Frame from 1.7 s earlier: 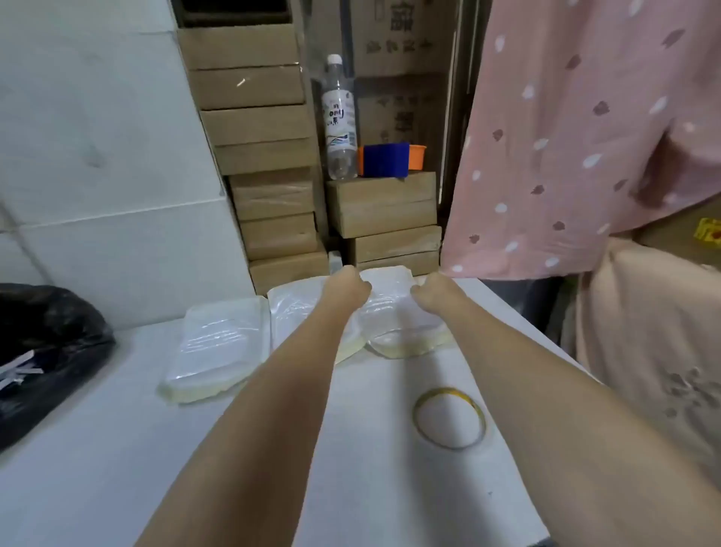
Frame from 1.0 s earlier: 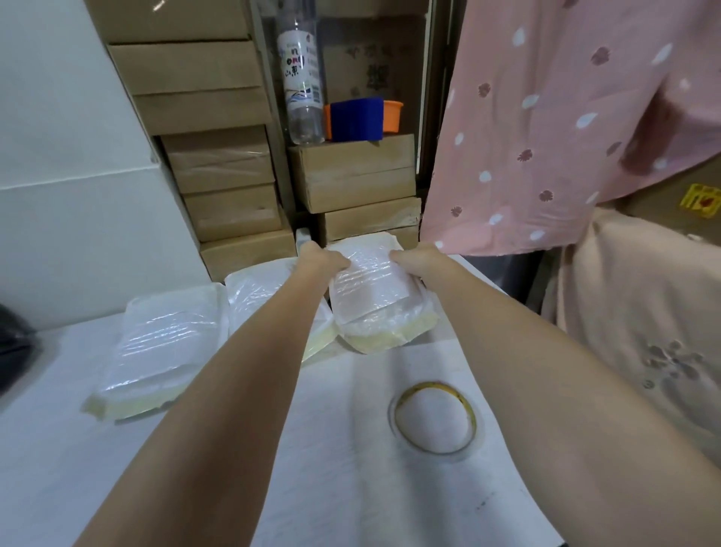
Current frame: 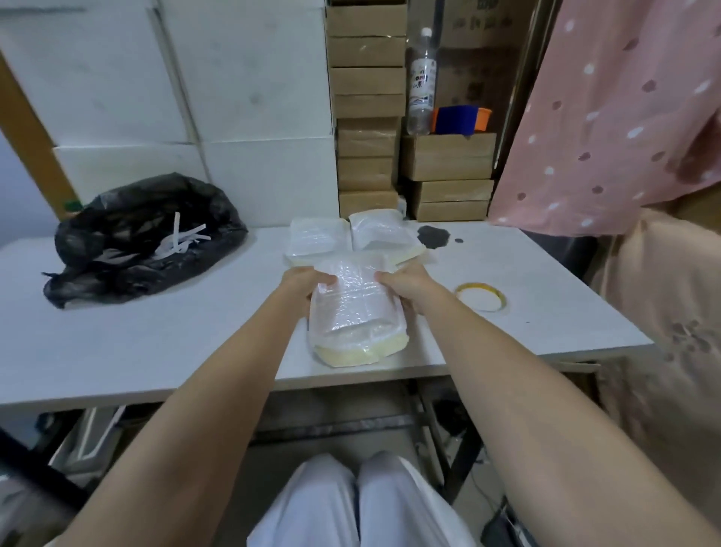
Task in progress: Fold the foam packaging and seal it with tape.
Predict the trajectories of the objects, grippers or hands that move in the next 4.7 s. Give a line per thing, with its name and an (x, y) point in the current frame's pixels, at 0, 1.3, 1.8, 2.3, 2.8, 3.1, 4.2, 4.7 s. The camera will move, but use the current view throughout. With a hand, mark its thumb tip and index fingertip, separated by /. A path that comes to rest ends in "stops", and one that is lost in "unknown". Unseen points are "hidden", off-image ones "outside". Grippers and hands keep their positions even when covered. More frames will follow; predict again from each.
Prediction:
white foam pouch: (356, 310) (350, 308) (351, 275) (347, 279) (348, 282) (351, 282) (348, 286) (350, 291)
left hand: (338, 283)/(328, 269) (309, 337)/(326, 317) (319, 277)/(319, 298) (315, 276)/(308, 295) (316, 280)/(310, 296) (330, 260)/(305, 237) (345, 267)/(338, 228) (338, 287)/(335, 256)
right hand: (371, 273)/(385, 276) (385, 331)/(376, 316) (377, 281)/(382, 293) (373, 276)/(387, 293) (338, 297)/(339, 276) (339, 296)/(341, 266) (357, 310)/(345, 289) (354, 283)/(360, 252)

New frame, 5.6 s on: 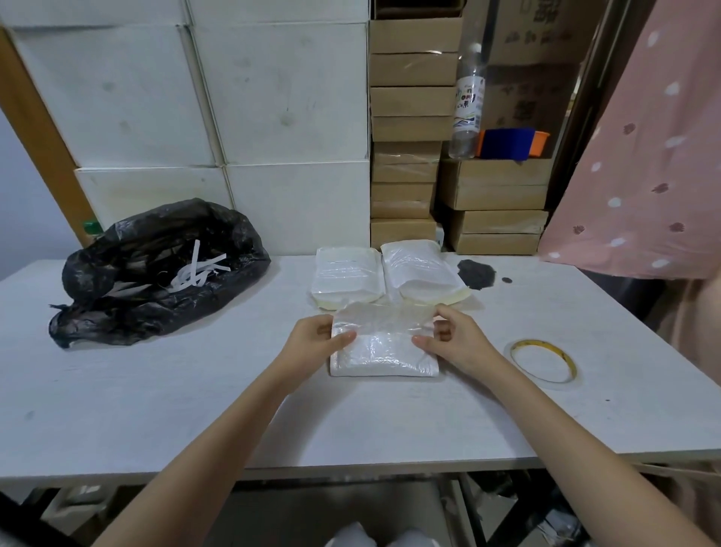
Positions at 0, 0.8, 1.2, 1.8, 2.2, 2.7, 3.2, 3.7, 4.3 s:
white foam pouch: (384, 341) (383, 348) (367, 350) (381, 349) (398, 350) (396, 348) (373, 348) (356, 347) (356, 347)
tape roll with yellow core: (543, 361) (543, 361) (543, 361) (543, 361) (543, 361) (481, 317) (399, 316) (394, 319) (394, 322)
left hand: (353, 333)/(353, 331) (340, 338)/(355, 343) (355, 351)/(355, 345) (342, 360)/(372, 345) (347, 361)/(392, 335) (376, 354)/(396, 341) (360, 346)/(360, 328) (365, 331)/(366, 312) (363, 332)/(362, 315)
right hand: (413, 341)/(415, 325) (437, 346)/(413, 345) (383, 341)/(382, 327) (396, 348)/(397, 316) (519, 364)/(542, 318) (463, 352)/(485, 295) (377, 340)/(403, 294) (369, 332)/(404, 306) (368, 344)/(407, 306)

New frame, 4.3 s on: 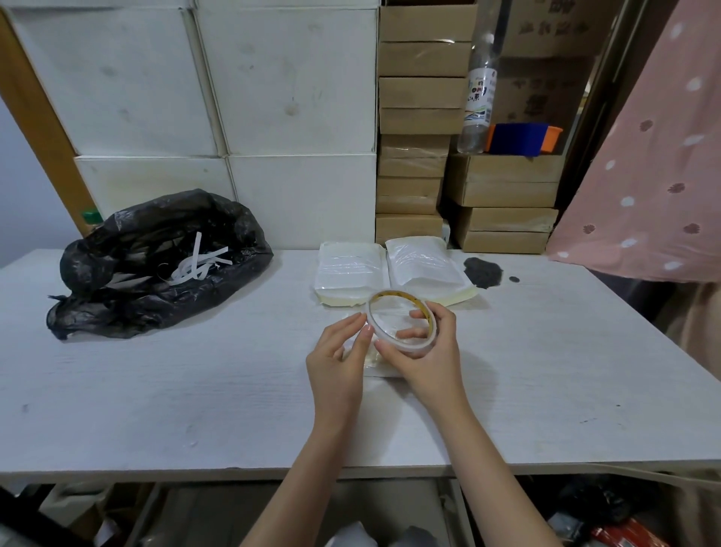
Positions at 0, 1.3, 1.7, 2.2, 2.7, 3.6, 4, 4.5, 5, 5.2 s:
white foam pouch: (379, 359) (379, 359) (379, 359) (343, 346) (350, 348) (367, 349) (372, 348) (379, 351) (387, 334) (385, 336)
tape roll with yellow core: (401, 321) (406, 333) (404, 337) (403, 336) (407, 336) (422, 336) (430, 330) (430, 340) (438, 330) (438, 331)
left hand: (369, 330)/(368, 313) (346, 341)/(346, 350) (344, 349)/(345, 352) (341, 352)/(324, 347) (335, 363)/(359, 353) (337, 369)/(366, 357) (339, 368)/(368, 357) (342, 364)/(366, 360) (384, 361)/(390, 362) (379, 365)/(389, 360)
right hand: (373, 343)/(414, 304) (365, 342)/(422, 312) (366, 351)/(420, 315) (361, 346)/(423, 314) (373, 351)/(427, 306) (384, 346)/(439, 308) (385, 340)/(452, 301) (393, 354)/(447, 309) (402, 329)/(455, 312) (403, 332)/(458, 301)

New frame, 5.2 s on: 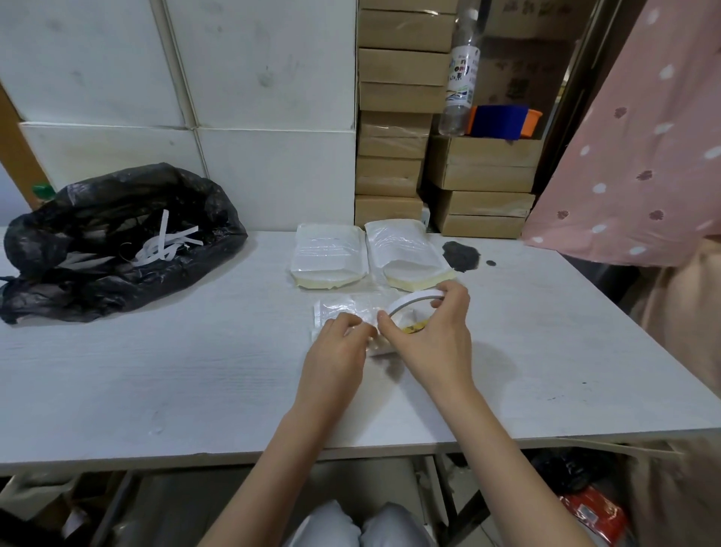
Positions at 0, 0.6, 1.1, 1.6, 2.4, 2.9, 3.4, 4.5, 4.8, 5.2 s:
white foam pouch: (358, 314) (365, 319) (369, 318) (361, 311) (361, 316) (360, 314) (358, 312) (338, 315) (337, 317) (340, 311)
tape roll with yellow core: (415, 311) (452, 318) (459, 325) hidden hidden hidden hidden (473, 341) stops
left hand: (355, 347)/(366, 342) (349, 354)/(385, 328) (352, 348)/(394, 337) (377, 350)/(386, 347) (391, 360)/(400, 346) (391, 346)/(394, 319) (395, 340)/(403, 326) (407, 313)/(408, 309) (404, 317)/(397, 320) (407, 324)/(394, 329)
right hand: (379, 313)/(435, 282) (413, 327)/(467, 294) (430, 329)/(468, 320) (413, 337)/(411, 321) (414, 343)/(418, 347) (439, 334)/(431, 316) (422, 334)/(427, 334) (415, 315)/(407, 320) (413, 324)/(404, 331) (411, 332)/(401, 336)

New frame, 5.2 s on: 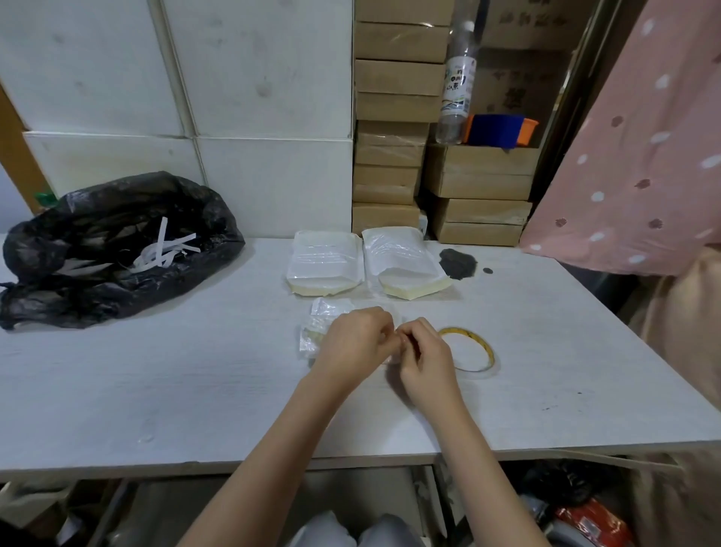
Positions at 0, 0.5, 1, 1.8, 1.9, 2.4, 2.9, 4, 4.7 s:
left hand: (399, 332)/(387, 337) (396, 326)/(392, 333) (390, 330)/(391, 334) (391, 332)/(393, 336) (389, 331)/(392, 335) (391, 331)/(388, 337) (388, 336)/(388, 340) (397, 346)/(396, 347) (392, 344)/(389, 351)

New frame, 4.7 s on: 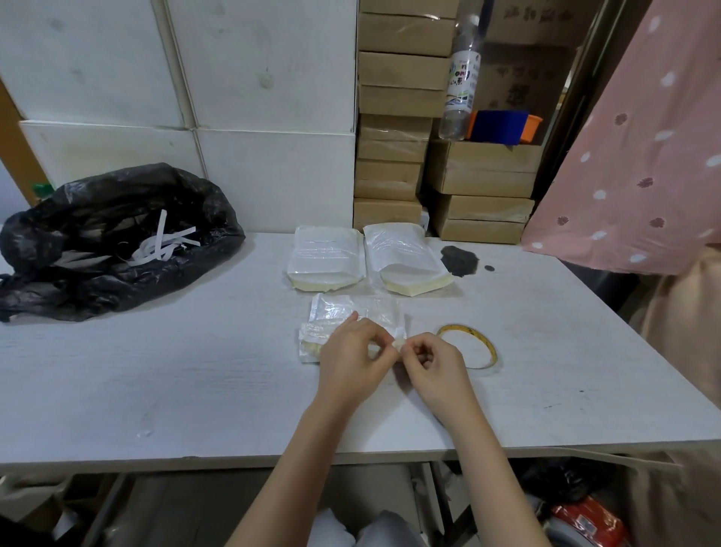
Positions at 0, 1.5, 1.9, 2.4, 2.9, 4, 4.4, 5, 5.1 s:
white foam pouch: (348, 318) (347, 329) (352, 327) (362, 326) (363, 325) (357, 319) (380, 313) (433, 263) (443, 262)
left hand: (394, 340)/(391, 347) (215, 310)/(222, 299) (279, 325)/(291, 275) (336, 299)/(330, 302) (333, 326)/(333, 304) (348, 313)/(323, 313) (353, 296)/(345, 293) (417, 236)/(401, 245) (428, 229)/(405, 242)
right hand: (402, 346)/(400, 352) (372, 351)/(372, 345) (374, 356)/(376, 330) (393, 306)/(400, 299) (384, 329)/(397, 314) (368, 312)/(407, 292) (409, 298)/(419, 313) (480, 262)/(478, 264) (492, 265)/(491, 259)

